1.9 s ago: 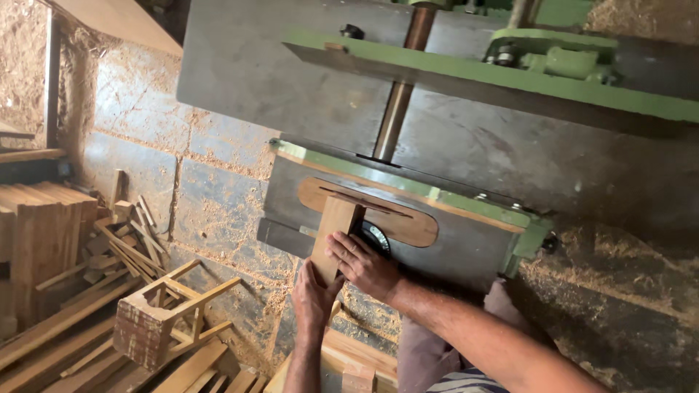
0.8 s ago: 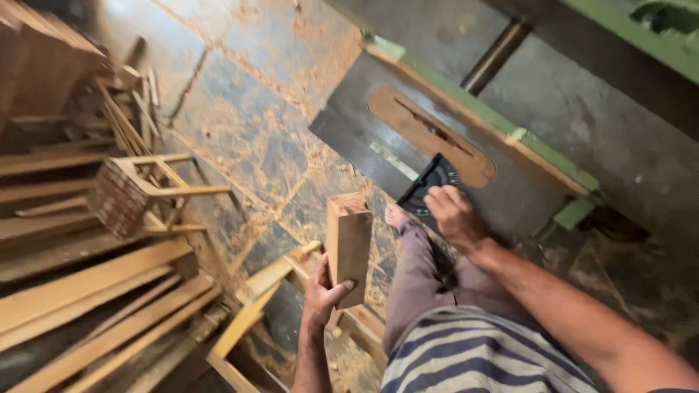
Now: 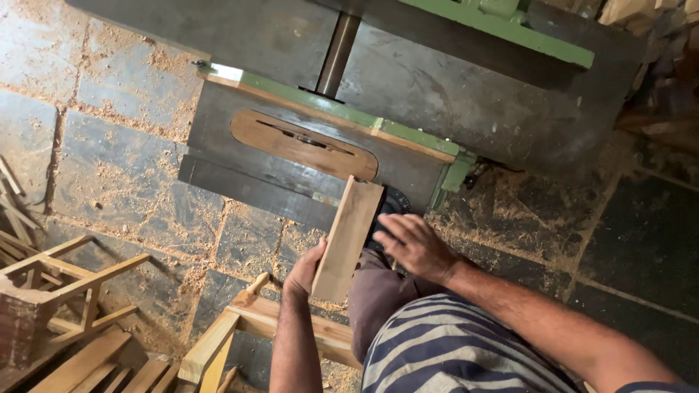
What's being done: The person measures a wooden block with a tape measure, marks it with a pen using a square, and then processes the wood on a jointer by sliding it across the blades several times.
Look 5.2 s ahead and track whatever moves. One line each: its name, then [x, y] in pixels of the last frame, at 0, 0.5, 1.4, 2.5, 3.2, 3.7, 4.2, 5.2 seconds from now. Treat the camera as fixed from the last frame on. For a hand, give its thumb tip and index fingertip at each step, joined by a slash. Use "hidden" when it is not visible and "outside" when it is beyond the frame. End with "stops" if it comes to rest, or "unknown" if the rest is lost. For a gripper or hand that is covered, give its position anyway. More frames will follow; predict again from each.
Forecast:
wooden block: [347, 238] [350, 217] [342, 197] [339, 194] [338, 191] [339, 192] [333, 189] [296, 185]
black miter gauge: [389, 214] [386, 201] [386, 185] [384, 182] [384, 180] [385, 179] [377, 182] [338, 180]
left hand: [319, 239]/[343, 246] [363, 253]/[323, 228] [353, 241]/[307, 211] [355, 240]/[309, 216] [351, 239]/[306, 210] [351, 241]/[304, 212] [346, 235]/[301, 209] [309, 226]/[269, 199]
right hand: [389, 248]/[379, 229] [368, 243]/[353, 227] [366, 219]/[348, 202] [362, 217]/[347, 197] [361, 215]/[346, 196] [362, 212]/[347, 193] [355, 212]/[337, 195] [318, 206]/[299, 188]

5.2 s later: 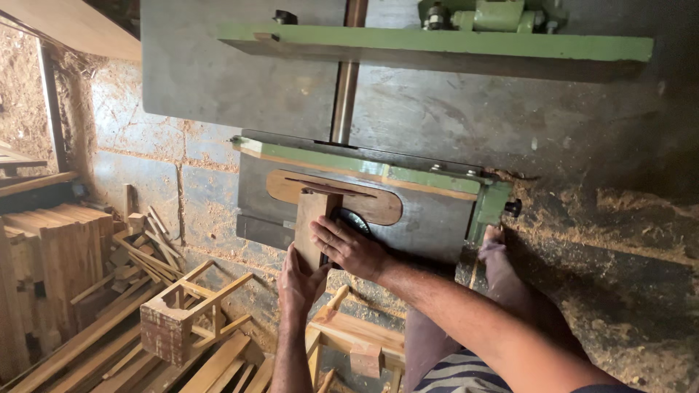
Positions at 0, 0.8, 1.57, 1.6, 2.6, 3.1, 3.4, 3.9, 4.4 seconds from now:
wooden block: [313, 229] [326, 271] outside outside outside outside outside [404, 307] [415, 318]
black miter gauge: [349, 227] [365, 262] [453, 349] [453, 349] [453, 349] [453, 349] [453, 349] [458, 327] [456, 333]
left hand: [330, 267]/[292, 243] [339, 306]/[304, 289] outside outside outside outside outside [423, 343]/[380, 327] [417, 342]/[392, 307]
right hand: [334, 250]/[314, 236] [386, 269]/[385, 267] outside/[461, 378] outside/[462, 386] outside outside [602, 370]/[572, 330] [475, 323]/[462, 294] [478, 328]/[465, 315]

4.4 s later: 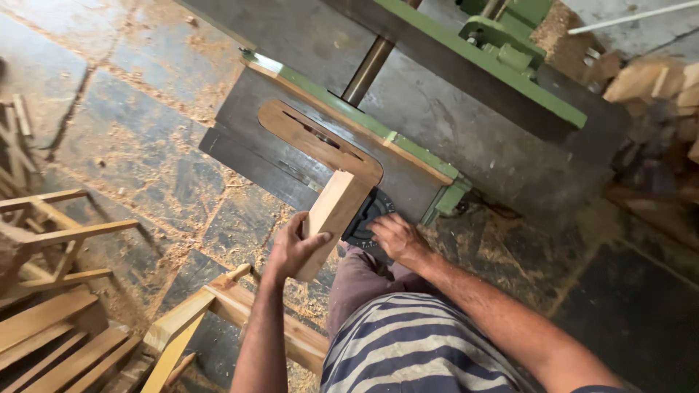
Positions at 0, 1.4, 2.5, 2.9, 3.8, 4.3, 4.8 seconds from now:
wooden block: [330, 223] [344, 199] [352, 200] [349, 200] [347, 196] [345, 197] [339, 195]
black miter gauge: [369, 217] [385, 194] [353, 207] [351, 207] [344, 203] stops
left hand: [329, 236]/[309, 217] [346, 238]/[314, 207] [349, 230]/[326, 204] [341, 225]/[322, 204] [338, 225]/[320, 200] [341, 226]/[319, 200] [341, 227]/[314, 199]
right hand: [377, 239]/[370, 226] [357, 228]/[341, 214] [374, 228]/[364, 206] [374, 228]/[361, 207] [369, 223]/[355, 200] [366, 224]/[354, 201] [359, 220]/[347, 199]

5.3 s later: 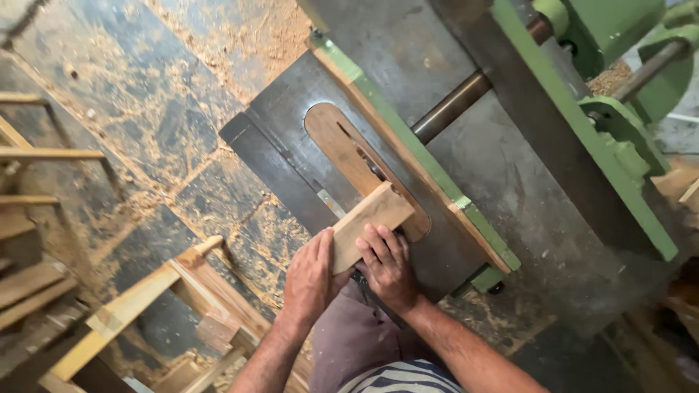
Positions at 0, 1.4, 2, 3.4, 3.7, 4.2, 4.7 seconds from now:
wooden block: [367, 227] [358, 232] [380, 256] [375, 248] [378, 249] [371, 245] [366, 241]
black miter gauge: [378, 267] [388, 256] [412, 275] [409, 269] [410, 269] [403, 263] [401, 261]
left hand: [349, 271]/[327, 229] [337, 271]/[312, 228] [363, 299]/[346, 258] [359, 294]/[336, 249] [364, 294]/[343, 251] [357, 290]/[338, 248] [346, 286]/[321, 241]
right hand: [359, 263]/[360, 241] [358, 267]/[355, 246] [383, 295]/[379, 273] [380, 289]/[376, 268] [382, 289]/[377, 266] [372, 283]/[369, 262] [369, 280]/[367, 259]

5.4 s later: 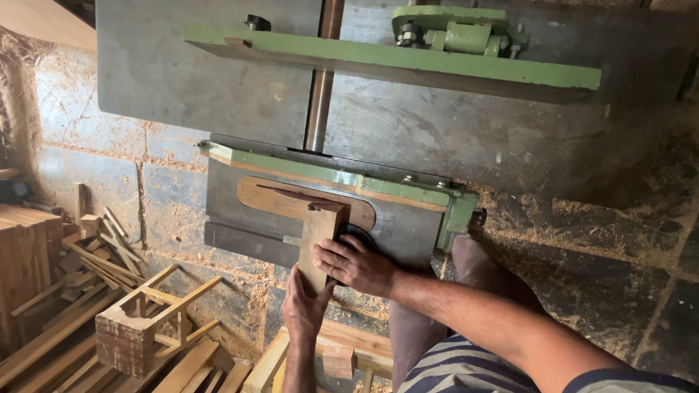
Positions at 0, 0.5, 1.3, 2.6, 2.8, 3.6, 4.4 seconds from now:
wooden block: [320, 245] [308, 241] [293, 238] [337, 257] [337, 257] [335, 256] [326, 251]
black miter gauge: [356, 241] [342, 239] [325, 236] [374, 252] [374, 253] [371, 252] [362, 248]
left hand: [335, 285]/[296, 265] [322, 280]/[283, 260] [308, 275]/[269, 257] [353, 296]/[311, 275] [353, 295]/[311, 275] [351, 296]/[311, 276] [340, 292]/[300, 272]
right hand: [337, 274]/[317, 261] [321, 269]/[302, 256] [307, 262]/[287, 251] [355, 286]/[335, 273] [354, 286]/[334, 273] [353, 286]/[332, 273] [341, 281]/[322, 268]

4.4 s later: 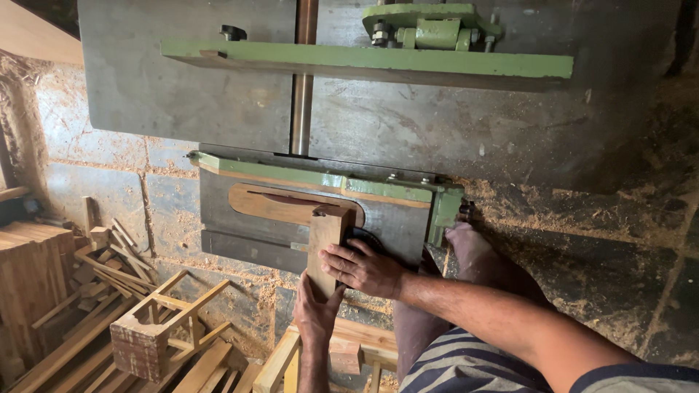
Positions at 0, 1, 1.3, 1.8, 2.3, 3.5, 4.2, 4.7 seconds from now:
wooden block: [328, 249] [322, 247] [321, 247] [316, 247] [307, 246] [276, 261] [359, 316] [388, 295]
black miter gauge: [364, 245] [356, 242] [353, 242] [348, 243] [337, 241] [311, 253] [421, 271] [430, 272]
left hand: [344, 289]/[304, 271] [339, 285]/[299, 267] [336, 284]/[296, 266] [331, 284]/[291, 268] [324, 280]/[286, 262] [294, 294]/[260, 280] [342, 347]/[351, 307] [361, 298]/[388, 298]
right hand: [344, 279]/[324, 266] [338, 275]/[318, 263] [335, 275]/[316, 261] [330, 274]/[310, 262] [320, 270]/[301, 258] [316, 265]/[307, 260] [434, 290]/[423, 283] [433, 303]/[426, 288]

